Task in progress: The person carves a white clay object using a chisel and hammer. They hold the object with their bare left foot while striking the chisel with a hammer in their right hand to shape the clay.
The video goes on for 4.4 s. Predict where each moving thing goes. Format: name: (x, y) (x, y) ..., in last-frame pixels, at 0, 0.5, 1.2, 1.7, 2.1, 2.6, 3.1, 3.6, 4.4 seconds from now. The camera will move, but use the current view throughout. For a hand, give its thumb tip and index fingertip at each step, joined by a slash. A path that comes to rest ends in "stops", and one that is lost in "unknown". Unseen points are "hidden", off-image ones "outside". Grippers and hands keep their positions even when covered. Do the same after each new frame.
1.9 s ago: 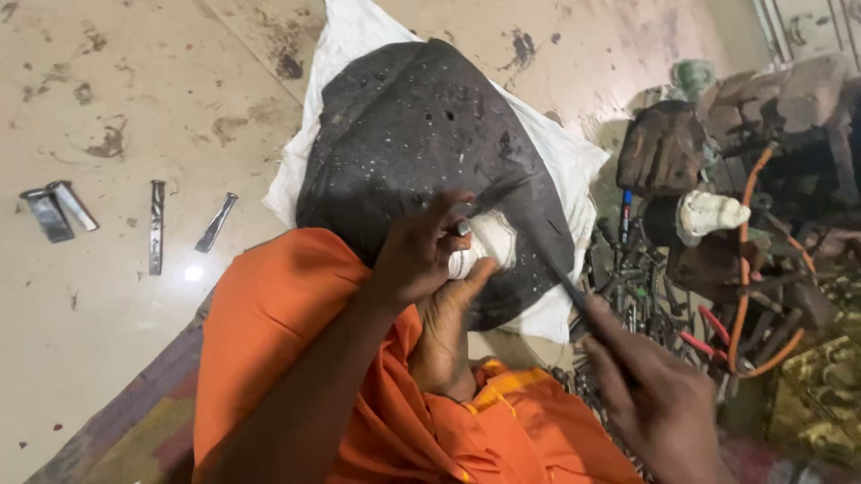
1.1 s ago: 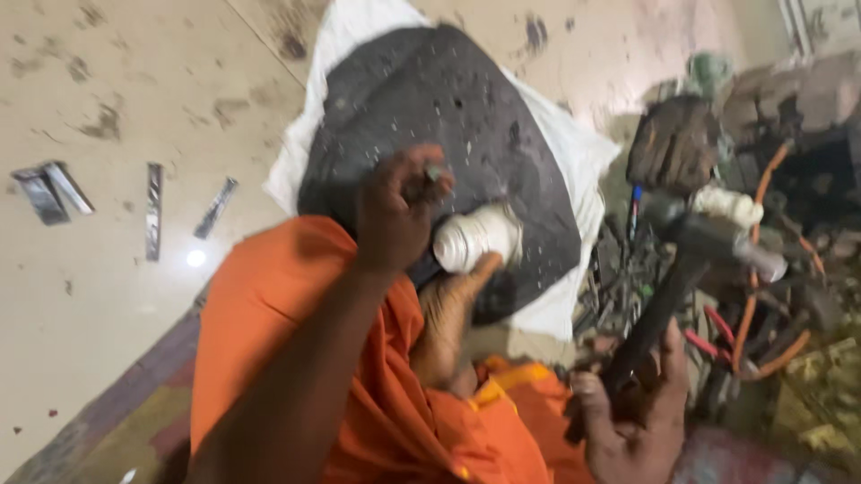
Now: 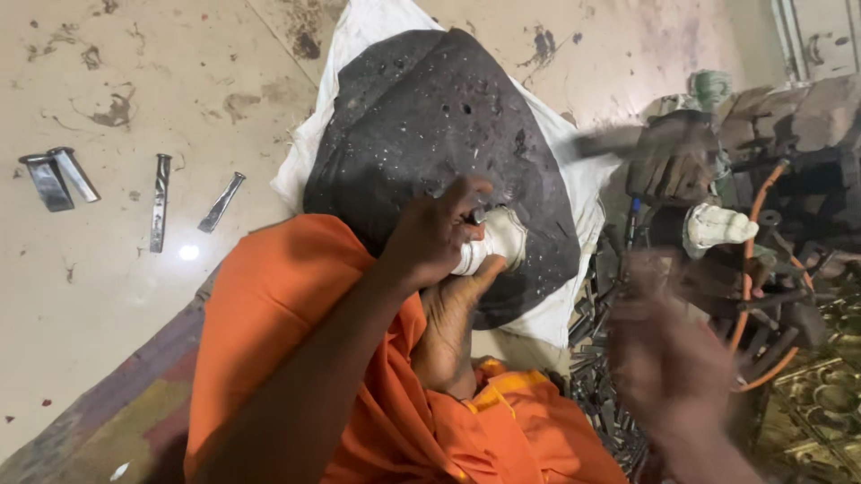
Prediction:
dark steel hammer: (648, 215) (639, 257) (584, 311) (580, 240) (525, 205) (556, 208) (611, 165) (748, 104) (642, 153)
small steel chisel: (475, 218) (482, 232) (483, 246) (448, 216) (455, 201) (435, 187) (464, 194) (459, 203) (448, 206)
left hand: (473, 222)/(485, 182) (476, 242)/(496, 201) (496, 265)/(500, 218) (454, 221)/(456, 186) (459, 208)/(461, 190) (451, 189)/(449, 172) (461, 202)/(469, 164) (456, 210)/(461, 173) (451, 218)/(450, 176)
right hand: (630, 315)/(621, 279) (612, 336)/(625, 290) (577, 363)/(587, 328) (541, 264)/(547, 236) (515, 246)/(521, 230) (544, 264)/(554, 250) (652, 269)/(648, 212) (684, 225)/(694, 145) (691, 299)/(714, 233)

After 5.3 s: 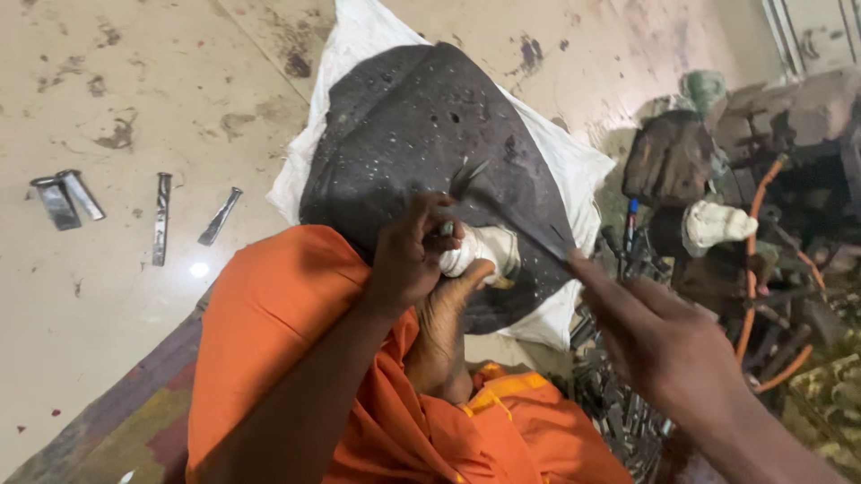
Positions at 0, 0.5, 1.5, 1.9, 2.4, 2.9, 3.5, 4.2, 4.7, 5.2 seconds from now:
dark steel hammer: (522, 226) (531, 280) (547, 218) (510, 173) (506, 173) (523, 204) (714, 106) (575, 223) (535, 265) (514, 297)
small steel chisel: (445, 229) (444, 246) (431, 217) (430, 217) (424, 202) (436, 197) (446, 210) (450, 230) (454, 243) (451, 260)
left hand: (456, 237)/(452, 203) (452, 246)/(457, 212) (435, 228)/(433, 188) (441, 224)/(438, 186) (440, 209)/(433, 192) (452, 217)/(442, 180) (454, 224)/(446, 178) (456, 237)/(451, 199) (478, 258)/(454, 211) (469, 271)/(464, 228)
right hand: (599, 329)/(582, 267) (597, 350)/(594, 303) (511, 263)/(520, 241) (512, 225)/(520, 236) (509, 226)/(518, 225) (585, 275)/(581, 235) (662, 225)/(673, 144) (627, 325)/(626, 273) (591, 362)/(587, 310) (575, 386)/(571, 343)

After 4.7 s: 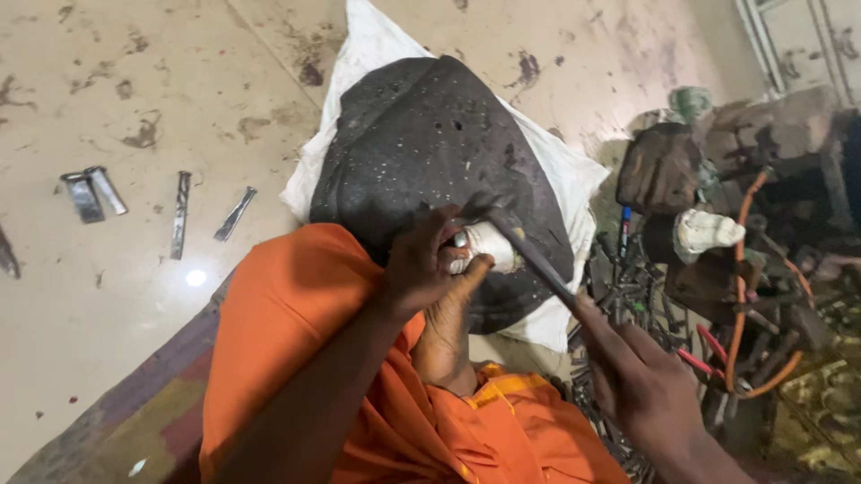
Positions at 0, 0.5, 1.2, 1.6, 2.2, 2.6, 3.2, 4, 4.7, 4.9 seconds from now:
dark steel hammer: (535, 261) (516, 293) (562, 215) (519, 183) (553, 165) (593, 139) (590, 203) (575, 273) (601, 242) (638, 249)
small steel chisel: (459, 241) (456, 257) (431, 229) (430, 216) (438, 199) (449, 204) (461, 216) (464, 247) (452, 229) (452, 236)
left hand: (482, 255)/(459, 210) (472, 268)/(469, 226) (444, 231)/(438, 201) (443, 230)/(440, 195) (452, 201)/(446, 189) (458, 215)/(459, 174) (462, 224)/(465, 183) (466, 249)/(471, 223) (450, 242)/(459, 195) (452, 249)/(458, 205)
right hand: (589, 352)/(585, 302) (574, 378)/(570, 335) (529, 267)/(537, 241) (507, 233)/(511, 224) (560, 242)/(561, 225) (637, 248)/(639, 195) (625, 290)/(640, 236) (597, 343)/(614, 308) (619, 326)/(639, 283) (654, 322)/(681, 274)

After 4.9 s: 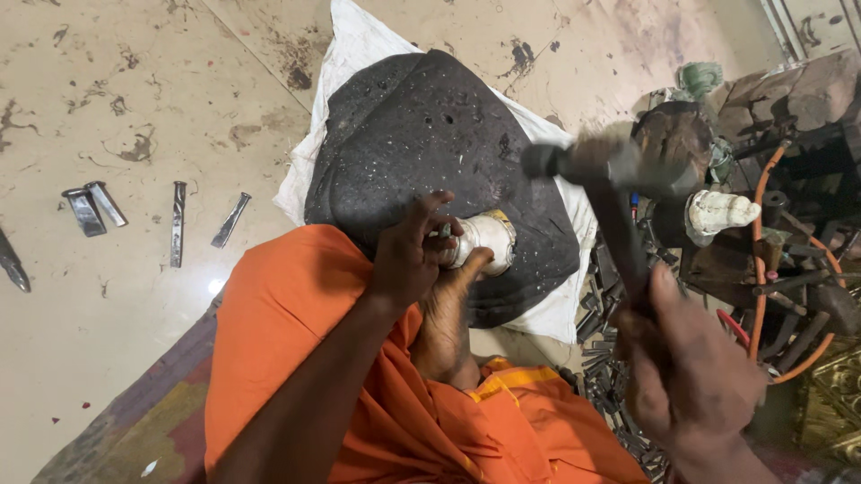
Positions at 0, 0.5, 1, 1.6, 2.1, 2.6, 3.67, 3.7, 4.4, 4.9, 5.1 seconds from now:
dark steel hammer: (619, 231) (502, 273) (492, 282) (526, 247) (578, 231) (514, 175) (534, 166) (534, 163) (501, 159) (516, 183) (592, 144)
small steel chisel: (444, 230) (439, 251) (438, 249) (450, 216) (410, 205) (419, 199) (434, 188) (435, 187) (442, 173) (442, 191) (447, 194)
left hand: (445, 244)/(447, 199) (437, 247)/(450, 214) (436, 253)/(452, 216) (453, 224)/(453, 180) (420, 202)/(406, 162) (433, 198)/(427, 163) (445, 179)/(445, 161) (446, 178)/(446, 159) (445, 190)/(450, 152) (450, 196)/(452, 152) (450, 201)/(454, 155)
right hand: (640, 307)/(661, 254) (577, 356)/(539, 291) (570, 351)/(541, 300) (569, 311)/(559, 260) (547, 271)/(544, 261) (503, 209)/(503, 204) (534, 213)/(536, 209) (538, 211)/(540, 206) (550, 206)/(546, 176) (555, 226)/(555, 182) (582, 238)/(583, 190)

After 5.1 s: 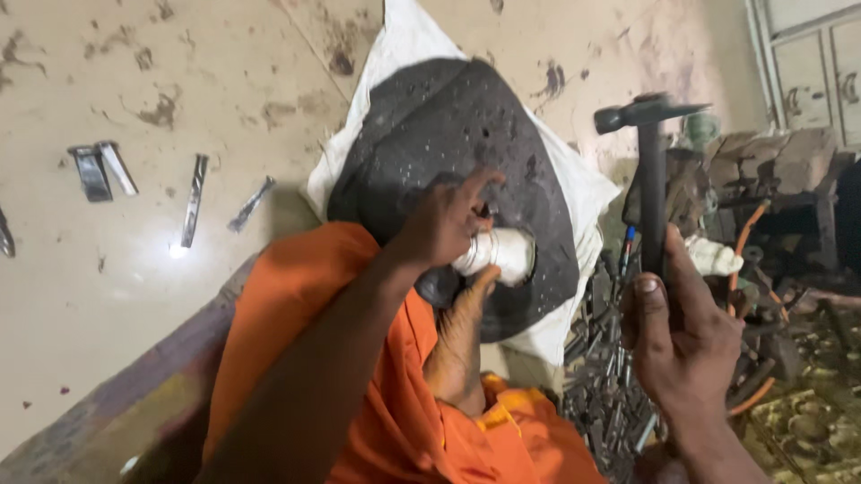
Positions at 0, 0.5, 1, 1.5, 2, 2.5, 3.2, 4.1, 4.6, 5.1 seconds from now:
dark steel hammer: (651, 195) (575, 251) (551, 276) (567, 258) (541, 204) (578, 254) (557, 240) (533, 205) (544, 200) (598, 260)
small steel chisel: (483, 212) (481, 223) (478, 230) (437, 215) hidden hidden hidden (412, 224) (446, 178) (490, 207)
white tiered clay object: (495, 254) (495, 254) (495, 254) (495, 254) (495, 234) (523, 258) (510, 269) (503, 260) (498, 256) (507, 257)
left hand: (483, 219)/(499, 176) (484, 232)/(498, 187) (469, 238)/(488, 203) (451, 212)/(454, 179) (439, 291)/(427, 248) (429, 244)/(455, 215) (421, 294)/(441, 248) (430, 231)/(438, 198) (474, 184)/(464, 163) (483, 215)/(501, 206)
right hand: (626, 284)/(632, 237) (588, 325)/(596, 281) (570, 345)/(579, 300) (538, 284)/(544, 260) (516, 226)/(522, 208) (541, 267)/(542, 250) (531, 264)/(528, 246) (523, 240)/(523, 255) (527, 235)/(536, 238) (602, 324)/(606, 295)

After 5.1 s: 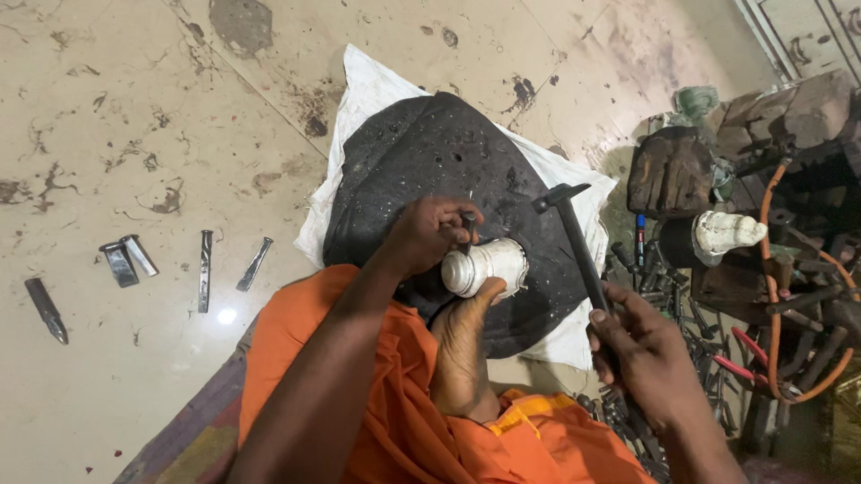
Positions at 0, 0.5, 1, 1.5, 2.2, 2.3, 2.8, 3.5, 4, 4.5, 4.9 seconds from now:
dark steel hammer: (581, 255) (583, 258) (532, 312) (591, 354) (565, 254) (545, 234) (514, 214) (538, 207) (521, 240) (596, 170) (570, 233)
small steel chisel: (468, 225) (480, 238) (485, 258) (486, 272) (418, 253) (428, 252) (422, 245) (461, 225) (458, 230) (474, 227) (476, 242)
left hand: (463, 233)/(479, 222) (473, 249)/(482, 253) (477, 253)/(488, 250) (486, 281)/(484, 273) (438, 254)/(438, 250) (444, 259)/(444, 252) (438, 250)/(439, 235) (471, 228)/(468, 221) (470, 235)/(468, 231) (480, 241)/(475, 234) (484, 249)/(478, 243)
right hand: (595, 318)/(598, 288) (598, 348)/(611, 294) (549, 394)/(561, 347) (576, 407)/(598, 375) (538, 284)/(545, 261) (522, 267)/(528, 245) (513, 246)/(515, 239) (548, 255)/(557, 240) (593, 273)/(567, 242) (625, 260)/(623, 206) (602, 324)/(600, 275)

